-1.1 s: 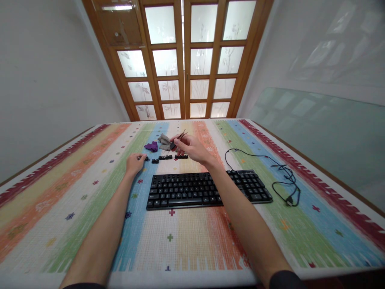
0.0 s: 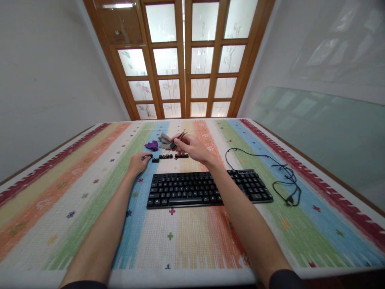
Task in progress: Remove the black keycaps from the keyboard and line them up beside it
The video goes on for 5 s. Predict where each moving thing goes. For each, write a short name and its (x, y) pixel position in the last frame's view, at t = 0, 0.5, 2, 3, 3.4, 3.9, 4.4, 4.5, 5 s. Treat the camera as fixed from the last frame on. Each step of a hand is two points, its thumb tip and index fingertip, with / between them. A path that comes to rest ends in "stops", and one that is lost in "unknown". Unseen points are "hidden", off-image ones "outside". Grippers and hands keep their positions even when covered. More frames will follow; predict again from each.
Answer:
wire keycap puller with dark handle: (174, 143) (174, 144) (172, 146) (166, 164) (163, 165) (171, 157) (167, 159) stops
black keycap: hidden hidden hidden hidden hidden (170, 169) (161, 170) stops
left hand: (149, 158)/(152, 155) (148, 158)/(153, 155) (150, 162)/(153, 154) (159, 174)/(163, 177) (159, 174)/(162, 176) (157, 175)/(164, 174) (164, 172)/(165, 165) stops
right hand: (172, 140)/(170, 143) (172, 141)/(170, 144) (167, 150)/(167, 154) (162, 172)/(164, 175) (158, 171)/(162, 174) (165, 158)/(167, 164) (164, 156)/(164, 160) (164, 158)/(162, 162) (164, 159)/(162, 164)

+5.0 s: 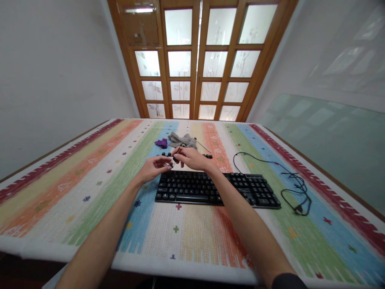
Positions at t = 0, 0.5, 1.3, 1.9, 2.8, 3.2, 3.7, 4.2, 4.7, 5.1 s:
wire keycap puller with dark handle: (176, 157) (178, 154) (182, 147) stops
black keycap: (170, 165) (170, 165) (169, 163) (169, 158) stops
left hand: (172, 169)/(172, 163) (171, 167)/(172, 164) (169, 166)/(171, 166) (170, 160)/(174, 159) (168, 160)/(173, 156) (163, 161)/(166, 155) (168, 159)/(170, 156) (168, 159)/(170, 156) (167, 159)/(169, 158) (166, 159)/(168, 158)
right hand: (175, 156)/(172, 160) (175, 154)/(174, 157) (178, 148)/(177, 152) (179, 146)/(178, 150) (180, 146)/(179, 149) (180, 145)/(179, 149) (179, 147)/(179, 151) stops

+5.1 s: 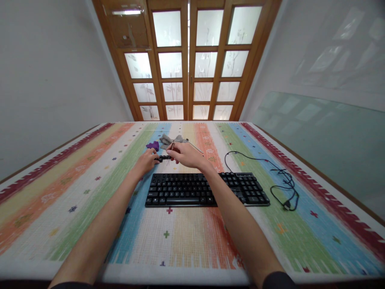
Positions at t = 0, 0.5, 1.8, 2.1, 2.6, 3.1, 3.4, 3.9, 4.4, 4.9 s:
wire keycap puller with dark handle: (171, 150) (171, 150) (171, 150) (171, 150) (170, 151) (169, 154) (168, 157) (176, 166) (173, 167) (166, 166)
left hand: (158, 162)/(160, 161) (158, 162)/(161, 159) (155, 163)/(157, 160) (154, 163)/(157, 160) (154, 162)/(157, 160) (152, 162)/(155, 158) (157, 162)/(160, 160) (161, 171)/(168, 169) (162, 173)/(168, 173) (162, 175)/(166, 177)
right hand: (168, 152)/(167, 155) (168, 152)/(167, 155) (168, 153)/(167, 156) (168, 153)/(168, 157) (167, 154)/(167, 157) (165, 157)/(165, 160) (164, 161)/(164, 165) (171, 169)/(172, 174) (168, 171)/(168, 175) (161, 169)/(165, 172)

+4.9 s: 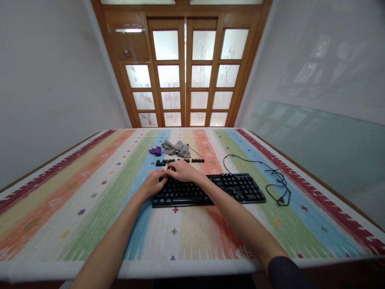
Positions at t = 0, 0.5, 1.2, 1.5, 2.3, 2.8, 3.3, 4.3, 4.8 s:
wire keycap puller with dark handle: (170, 169) (175, 165) (172, 162) (174, 164) (189, 176) (194, 171) stops
black keycap: hidden (174, 174) (167, 171) (167, 171) (176, 177) (172, 165) (170, 166) (169, 165) (168, 164)
left hand: (166, 178)/(170, 180) (168, 180)/(172, 180) (170, 174)/(170, 168) (170, 175)/(170, 168) (178, 179)/(178, 177) (171, 167)/(171, 163) (170, 169)/(171, 170) (168, 167)/(170, 169) (167, 166)/(168, 167)
right hand: (166, 171)/(170, 174) (170, 164)/(173, 172) (170, 161)/(171, 165) (172, 164)/(171, 167) (189, 174)/(187, 173) (194, 170)/(190, 170) stops

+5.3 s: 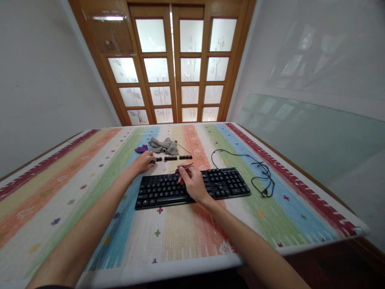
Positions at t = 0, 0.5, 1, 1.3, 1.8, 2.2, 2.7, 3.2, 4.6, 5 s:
wire keycap puller with dark handle: (180, 169) (180, 169) (180, 170) (179, 170) (172, 174) (169, 170) (162, 169) (162, 165) (176, 170) (186, 169)
black keycap: hidden hidden hidden hidden hidden hidden hidden (162, 176) (162, 177) (157, 168)
left hand: (154, 164)/(156, 165) (153, 165)/(156, 165) (143, 164)/(147, 159) (146, 165)/(148, 163) (157, 178)/(161, 177) (157, 180)/(162, 178) (157, 180)/(163, 179) (156, 180)/(163, 180) (163, 179)/(164, 176) (158, 171)/(160, 167)
right hand: (180, 167)/(177, 169) (180, 167)/(177, 169) (180, 168)/(177, 170) (179, 168)/(176, 170) (169, 175)/(167, 175) (166, 170)/(164, 173) (159, 172)/(159, 176) (159, 165)/(160, 171) (176, 168)/(174, 169) (187, 166)/(184, 167)

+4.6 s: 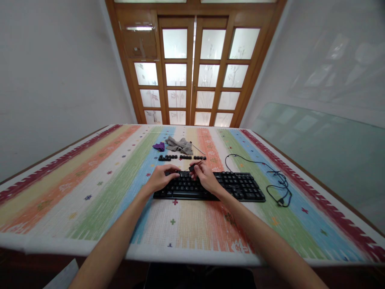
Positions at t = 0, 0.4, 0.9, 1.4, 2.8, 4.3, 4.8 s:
wire keycap puller with dark handle: (193, 167) (202, 167) (204, 166) (206, 165) (204, 167) stops
black keycap: (179, 172) (173, 164) (173, 164) (173, 160) stops
left hand: (180, 174)/(180, 172) (175, 167)/(177, 163) (174, 167)/(175, 168) (174, 164)/(174, 164) (171, 161)/(172, 160) (171, 161)/(174, 160) (171, 161)/(175, 161)
right hand: (194, 164)/(190, 166) (204, 164)/(199, 165) (206, 163)/(201, 164) (208, 162)/(202, 163) (205, 164)/(200, 164) stops

